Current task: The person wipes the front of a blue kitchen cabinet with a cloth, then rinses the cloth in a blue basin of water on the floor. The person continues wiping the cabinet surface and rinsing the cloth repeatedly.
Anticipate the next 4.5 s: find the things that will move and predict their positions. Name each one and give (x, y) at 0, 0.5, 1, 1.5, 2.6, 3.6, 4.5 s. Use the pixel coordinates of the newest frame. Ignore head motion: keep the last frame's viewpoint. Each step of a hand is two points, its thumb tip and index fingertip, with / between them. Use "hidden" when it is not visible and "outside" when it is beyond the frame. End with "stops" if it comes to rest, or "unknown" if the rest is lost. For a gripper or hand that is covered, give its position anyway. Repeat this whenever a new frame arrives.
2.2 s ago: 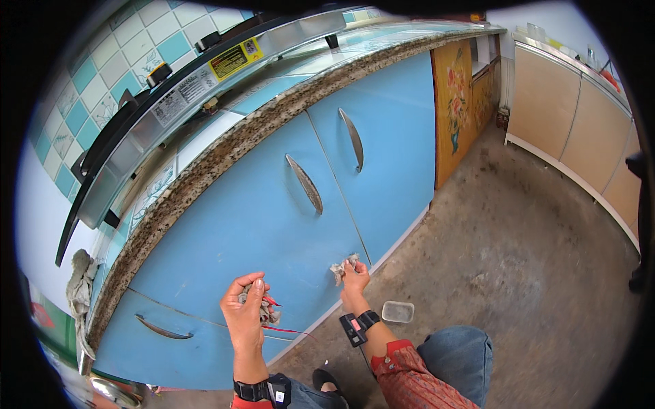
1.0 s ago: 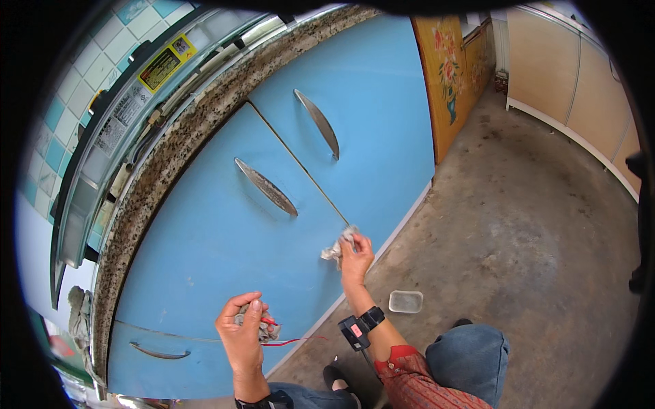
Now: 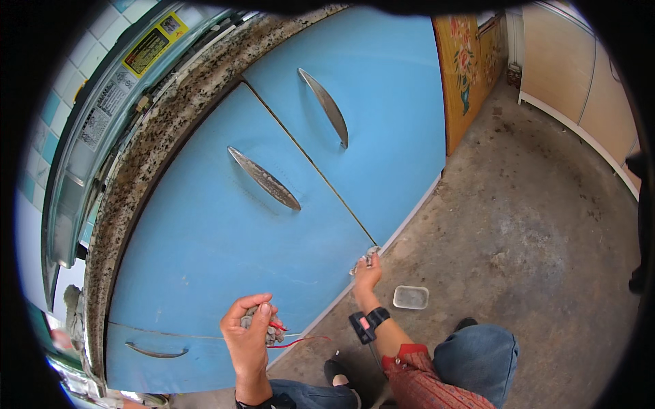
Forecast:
off-white rag with steel scourer: (365, 258) (365, 254) (355, 243) (362, 248) (357, 247) (354, 244) (363, 266)
right hand: (360, 258)/(372, 251) (360, 263)/(369, 249) (349, 261)/(363, 238) (353, 262)/(370, 243) (349, 259)/(366, 237) (346, 262)/(362, 234) (355, 273)/(368, 253)

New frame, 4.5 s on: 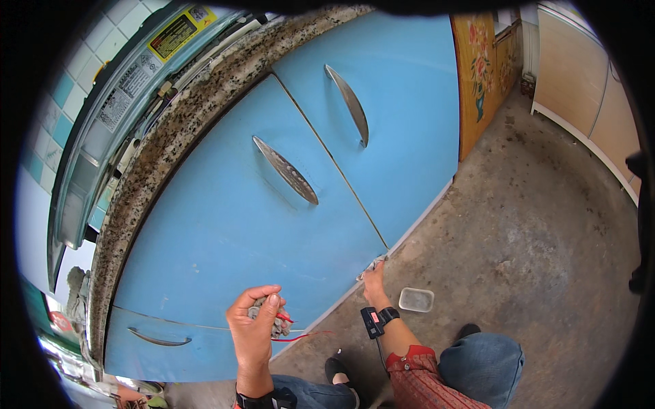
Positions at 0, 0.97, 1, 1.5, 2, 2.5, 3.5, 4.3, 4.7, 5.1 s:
off-white rag with steel scourer: (372, 266) (349, 261) (344, 259) (357, 253) (359, 265) (334, 256) (344, 268) (355, 261) (337, 225) (369, 261)
gray rag with red threads: (279, 322) (269, 325) (269, 327) (267, 330) (267, 332) (260, 333) (256, 335) (261, 330) stops
left hand: (274, 297)/(276, 290) (264, 300)/(266, 294) (263, 301)/(264, 294) (263, 302)/(265, 296) (265, 304)/(267, 297) (253, 304)/(255, 298) (247, 307)/(250, 301) (253, 302)/(255, 296) stops
right hand: (363, 272)/(376, 254) (339, 278)/(361, 254) (333, 280)/(354, 254) (343, 271)/(363, 248) (347, 277)/(365, 256) (321, 279)/(339, 249) (331, 286)/(352, 258) (342, 277)/(363, 251) (330, 262)/(340, 227) (358, 268)/(378, 246)

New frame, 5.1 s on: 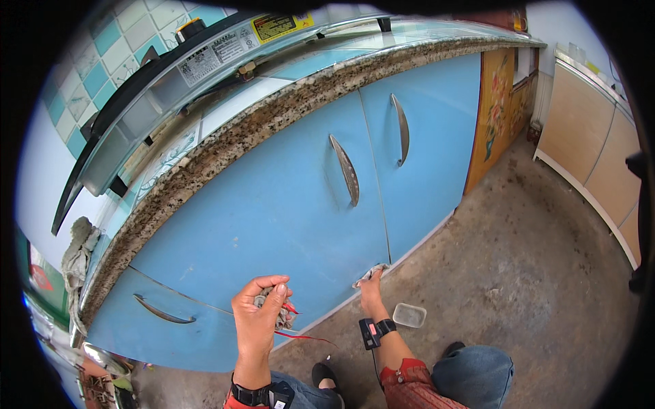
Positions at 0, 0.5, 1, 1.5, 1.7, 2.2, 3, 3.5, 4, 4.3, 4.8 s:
off-white rag with steel scourer: (369, 274) (380, 261) (350, 271) (358, 275) (344, 242) (355, 274) (297, 247) (288, 255) (283, 263) (293, 263) (268, 278)
gray rag with red threads: (285, 313) (286, 318) (286, 316) (286, 313) (283, 312) (276, 307) (301, 322) (316, 316) (393, 221) (396, 118) (365, 145)
left hand: (282, 286)/(284, 281) (285, 291)/(287, 286) (286, 288)/(287, 283) (286, 287)/(287, 282) (282, 287)/(284, 280) (276, 276)/(279, 270) (294, 281)/(307, 253) (288, 257)/(290, 245) (283, 270)/(289, 250) (295, 273)/(296, 259) (270, 287)/(271, 270)
right hand: (359, 279)/(379, 261) (366, 273)/(387, 255) (333, 289)/(355, 262) (347, 282)/(372, 261) (325, 272)/(344, 239) (355, 278)/(361, 266) (308, 251)/(294, 232) (304, 303)/(303, 273) (398, 230)/(387, 215) (389, 147)/(399, 113) (342, 176)/(365, 146)

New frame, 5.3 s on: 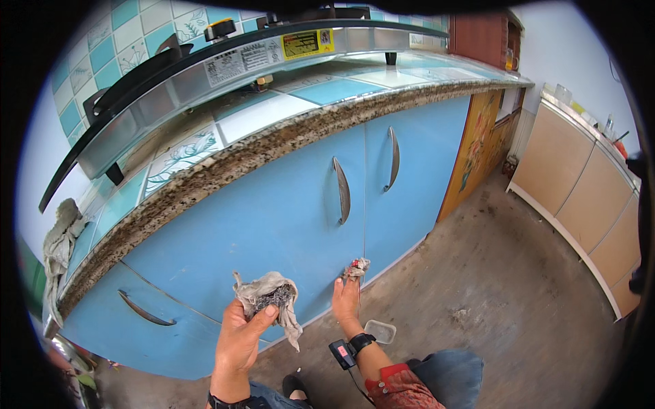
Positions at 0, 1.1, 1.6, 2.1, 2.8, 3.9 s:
off-white rag with steel scourer: (269, 297) (275, 291) (300, 288) (285, 283) stops
gray rag with red threads: (355, 269) (352, 282) (325, 290) (316, 296) (316, 298) (317, 305)
left hand: (273, 306)/(268, 286) (279, 299)/(275, 283) (299, 297)/(302, 284) (281, 289)/(288, 280) (277, 295)/(294, 287) (277, 292)/(293, 283)
right hand: (338, 280)/(351, 267) (352, 281)/(358, 276) (320, 289)/(316, 274) (331, 283)/(324, 287) (334, 277)/(335, 287) (321, 293)/(314, 277)

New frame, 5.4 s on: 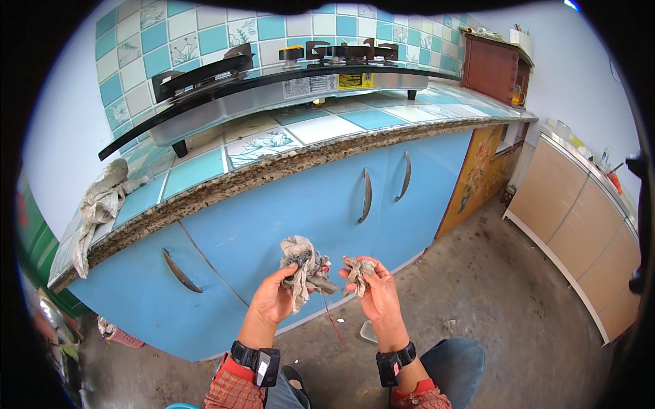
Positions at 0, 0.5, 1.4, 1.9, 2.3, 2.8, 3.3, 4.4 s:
off-white rag with steel scourer: (299, 262) (304, 262) (319, 272) (322, 274) (297, 264) (294, 265) (309, 263) hidden
gray rag with red threads: (321, 274) (327, 273) (342, 280) (342, 285) (324, 268) (315, 263) (312, 289) hidden
small gray rag scrap: (359, 273) (354, 272) (353, 276) (352, 279) (359, 279) (355, 282) (354, 293) hidden
left hand: (292, 264)/(306, 260) (297, 264)/(312, 261) (311, 275)/(325, 265) (312, 276)/(326, 270) (289, 266)/(306, 258) (288, 266)/(304, 256) (303, 266)/(317, 259) (282, 273)/(296, 270)
right hand: (363, 268)/(357, 259) (352, 275)/(350, 257) (348, 278)/(341, 260) (353, 274)/(346, 259) (361, 275)/(353, 258) (360, 284)/(353, 265) (356, 292)/(349, 272) unknown

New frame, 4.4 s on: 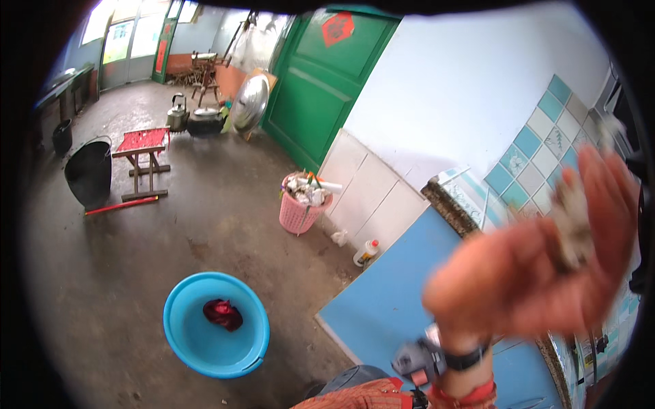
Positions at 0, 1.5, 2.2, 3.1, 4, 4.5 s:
gray rag with red threads: hidden outside (544, 399) outside (526, 408) outside
left hand: (485, 395)/(485, 398) (470, 407)/outside (474, 408)/(473, 408) (476, 406)/(477, 406) stops
right hand: (390, 189)/(406, 142) outside/(481, 408) (540, 401)/(546, 401) outside outside/(528, 407) outside/(513, 405)

